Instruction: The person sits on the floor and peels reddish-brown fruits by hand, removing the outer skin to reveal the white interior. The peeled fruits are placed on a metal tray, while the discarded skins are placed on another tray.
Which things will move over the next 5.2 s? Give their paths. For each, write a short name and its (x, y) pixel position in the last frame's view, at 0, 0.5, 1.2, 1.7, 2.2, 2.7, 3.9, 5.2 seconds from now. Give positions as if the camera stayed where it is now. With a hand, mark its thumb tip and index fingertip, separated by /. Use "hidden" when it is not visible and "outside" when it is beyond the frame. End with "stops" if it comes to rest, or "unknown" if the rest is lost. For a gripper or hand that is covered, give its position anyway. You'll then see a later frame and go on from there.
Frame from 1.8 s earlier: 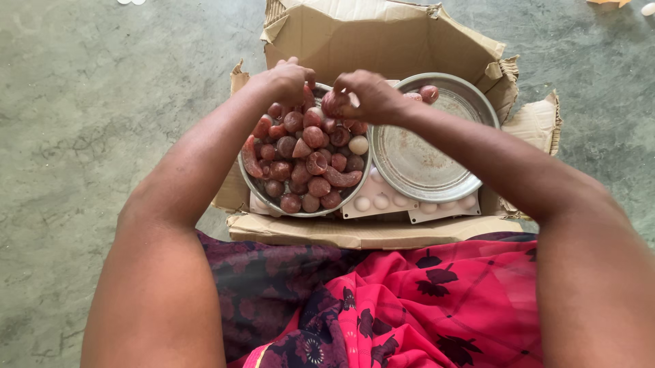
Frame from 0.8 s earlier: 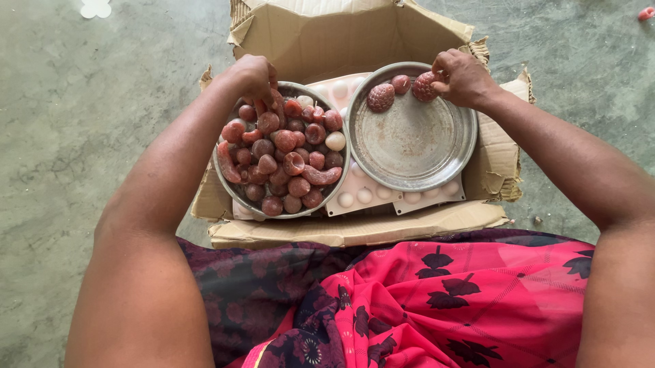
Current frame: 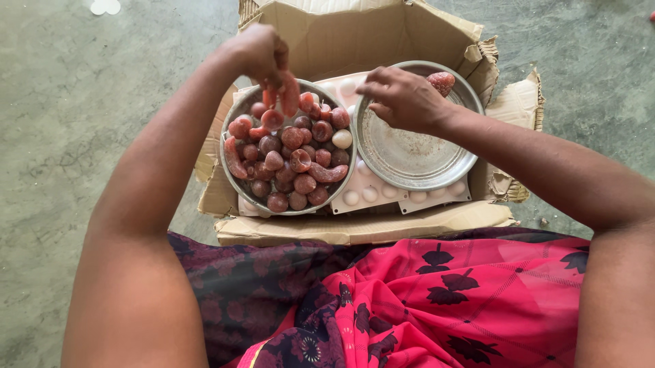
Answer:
curved red fruit slice: (269, 95) (358, 121) (426, 101) hidden hidden hidden (434, 103) (434, 103)
curved red fruit slice: (286, 100) (328, 122) (340, 114) (376, 109) (414, 113) stops
curved red fruit slice: (292, 92) (340, 122) (349, 113) (350, 120) (346, 104) (382, 99) (406, 131) (416, 122)
long curved red fruit slice: (327, 174) (327, 174) (327, 174) (327, 174) (327, 174) (327, 174) (327, 174) (385, 152)
left hand: (281, 83)/(280, 71) (335, 107)/(338, 95) (347, 101)/(350, 88) (342, 101)/(354, 79) (341, 87)/(343, 79) (378, 94)/(367, 68) (332, 163)/(335, 147) (388, 162)/(382, 145)
right hand: (368, 109)/(357, 91) (369, 117)/(368, 101) (416, 110)/(437, 103) (384, 113)/(375, 98) (414, 127)/(425, 114) (384, 105)/(377, 82) (407, 150)/(423, 136) (415, 107)/(424, 106)

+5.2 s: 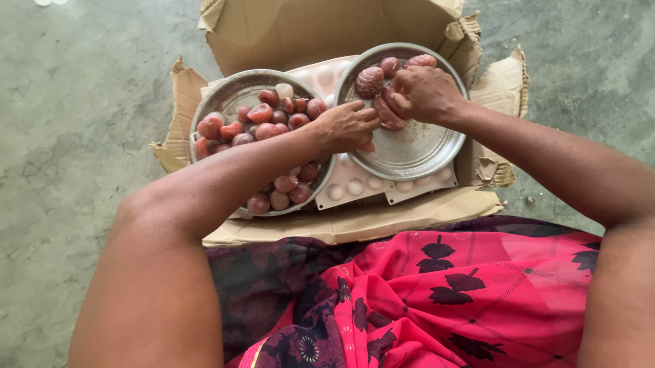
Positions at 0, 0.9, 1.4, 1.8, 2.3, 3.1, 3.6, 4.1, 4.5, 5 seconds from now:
long curved red fruit slice: (365, 145) (386, 130) (379, 128) stops
round reddish-brown fruit: (316, 108) (316, 108) (316, 108) (316, 108) (329, 100) (350, 87) (361, 101) stops
white egg-shaped fruit: (322, 133) (322, 133) (322, 133) (322, 133) (322, 133) (322, 133) (322, 133) (333, 110) (342, 92) (353, 69)
left hand: (369, 153)/(362, 136) (378, 129)/(380, 124) (363, 124)/(371, 103) (309, 104)/(311, 90) (311, 141)/(318, 106) (356, 95)/(347, 73) (368, 91)/(355, 54) (328, 140)/(332, 131) (334, 138)/(332, 127) (356, 65)/(347, 75)
right hand: (394, 94)/(402, 93) (418, 112)/(422, 93) (416, 108)/(420, 89) (349, 117)/(339, 101) (339, 117)/(330, 103) (367, 110)/(359, 93) (365, 88)/(353, 76) (411, 51)/(408, 46) (416, 51)/(413, 46) (355, 82)/(349, 57)

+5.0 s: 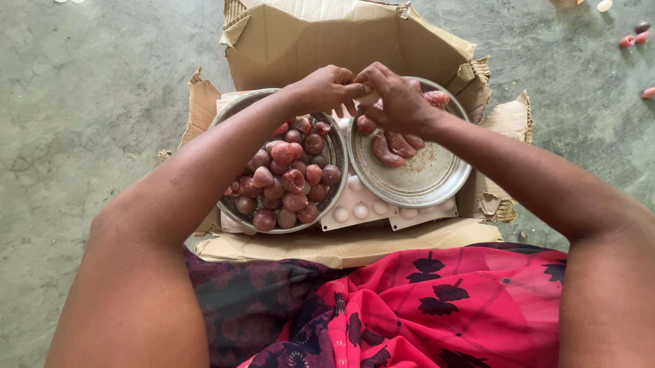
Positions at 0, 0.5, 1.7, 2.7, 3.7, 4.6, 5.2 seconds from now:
white egg-shaped fruit: (366, 96) (405, 82) (417, 106) stops
small white fruit: hidden hidden (332, 129) (372, 127) (390, 131) (386, 125) (386, 125)
left hand: (366, 92)/(355, 99) (305, 134)/(310, 114) (352, 130)/(346, 121) (372, 129)/(371, 109) (329, 137)/(351, 106) (330, 137)/(346, 115) (329, 137)/(341, 115)
right hand: (362, 106)/(360, 82) (398, 91)/(406, 70) (350, 135)/(356, 117) (388, 137)/(389, 102) (396, 136)/(393, 119) (389, 140)/(387, 124) (383, 138)/(389, 122)

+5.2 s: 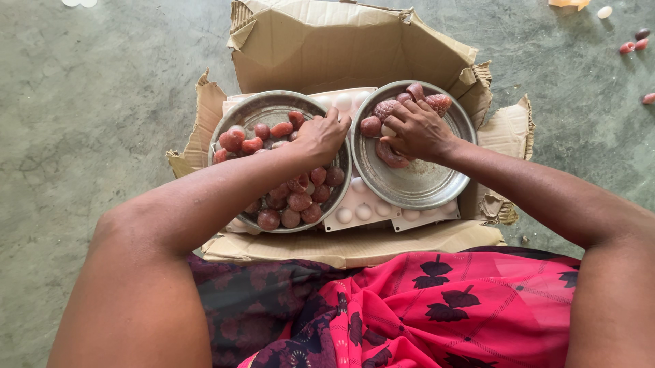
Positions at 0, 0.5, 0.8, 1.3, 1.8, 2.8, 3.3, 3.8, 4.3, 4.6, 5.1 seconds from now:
dark round fruit: hidden hidden hidden hidden hidden hidden hidden hidden hidden (336, 75) (371, 159)
bright red fruit half: hidden hidden hidden hidden hidden hidden hidden (328, 167) (333, 105) (383, 43) (377, 121)
handful of round reddish fruits: hidden hidden hidden hidden hidden hidden (298, 101) (295, 99) (290, 40) (323, 27) (335, 108)
left hand: (331, 139)/(343, 118) (332, 141)/(340, 125) (331, 139)/(336, 128) (372, 141)/(370, 121) (363, 159)/(360, 154) (301, 130)/(303, 115) (290, 117)/(301, 106) (290, 114)/(299, 103) (294, 51)/(300, 45) (313, 24)/(316, 20) (343, 111)/(331, 100)
right hand: (385, 140)/(390, 123) (378, 143)/(376, 126) (378, 142)/(375, 127) (390, 124)/(386, 109) (391, 149)/(388, 139) (340, 172)/(326, 150) (338, 181)/(317, 154) (335, 174)/(319, 155) (334, 121)/(330, 101) (377, 63)/(378, 48) (369, 134)/(375, 124)

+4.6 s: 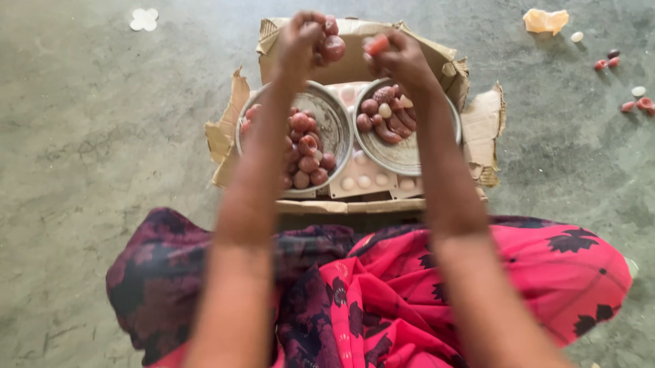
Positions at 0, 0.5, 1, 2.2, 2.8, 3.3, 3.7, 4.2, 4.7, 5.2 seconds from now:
dark round fruit: (333, 48) (366, 136) (357, 180) (357, 180) (357, 180) (357, 180) (357, 180) (353, 177) (363, 159) (373, 142)
bright red fruit half: (377, 45) (376, 116) (370, 127) (372, 146) hidden hidden hidden hidden hidden hidden
handful of round reddish fruits: (327, 31) (339, 105) (345, 124) (362, 139) (361, 134) (358, 131) (347, 128) (334, 123) (319, 119) (323, 115)
left hand: (320, 28)/(322, 26) (345, 106)/(336, 99) (352, 124)/(351, 120) (365, 144)/(361, 141) (352, 141)/(352, 137) (358, 132)/(354, 128) (360, 137)/(357, 130) (342, 110)/(339, 110) (332, 106)/(332, 107) (336, 106)/(336, 107)
right hand: (371, 61)/(373, 49) (368, 128)/(373, 119) (371, 134)/(371, 116) (367, 143)/(381, 143) (360, 137)/(368, 126) (362, 140)/(367, 132) (369, 141)/(380, 131) (350, 166)/(351, 159) (347, 161)/(349, 148) (371, 128)/(379, 113)

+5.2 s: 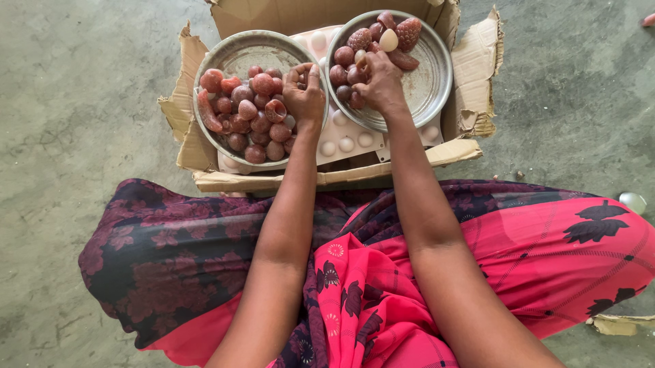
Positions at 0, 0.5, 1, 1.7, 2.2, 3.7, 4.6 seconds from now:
handful of round reddish fruits: (303, 79) (331, 83) (325, 88) hidden hidden hidden hidden
handful of red fruits: (264, 83) (264, 83) (264, 83) (264, 83) (254, 79) (331, 66) (343, 68)
left hand: (314, 67)/(315, 69) (335, 72)/(338, 68) (323, 81)/(324, 64) (323, 67)/(309, 47) (281, 82)/(277, 74) (316, 52)/(326, 49) (344, 60)/(341, 63)
right hand: (354, 87)/(359, 69) (345, 87)/(338, 66) (370, 77)/(377, 68) (375, 59)/(386, 47) (387, 65)/(391, 60) (412, 62)/(419, 53) (356, 78)/(351, 56)

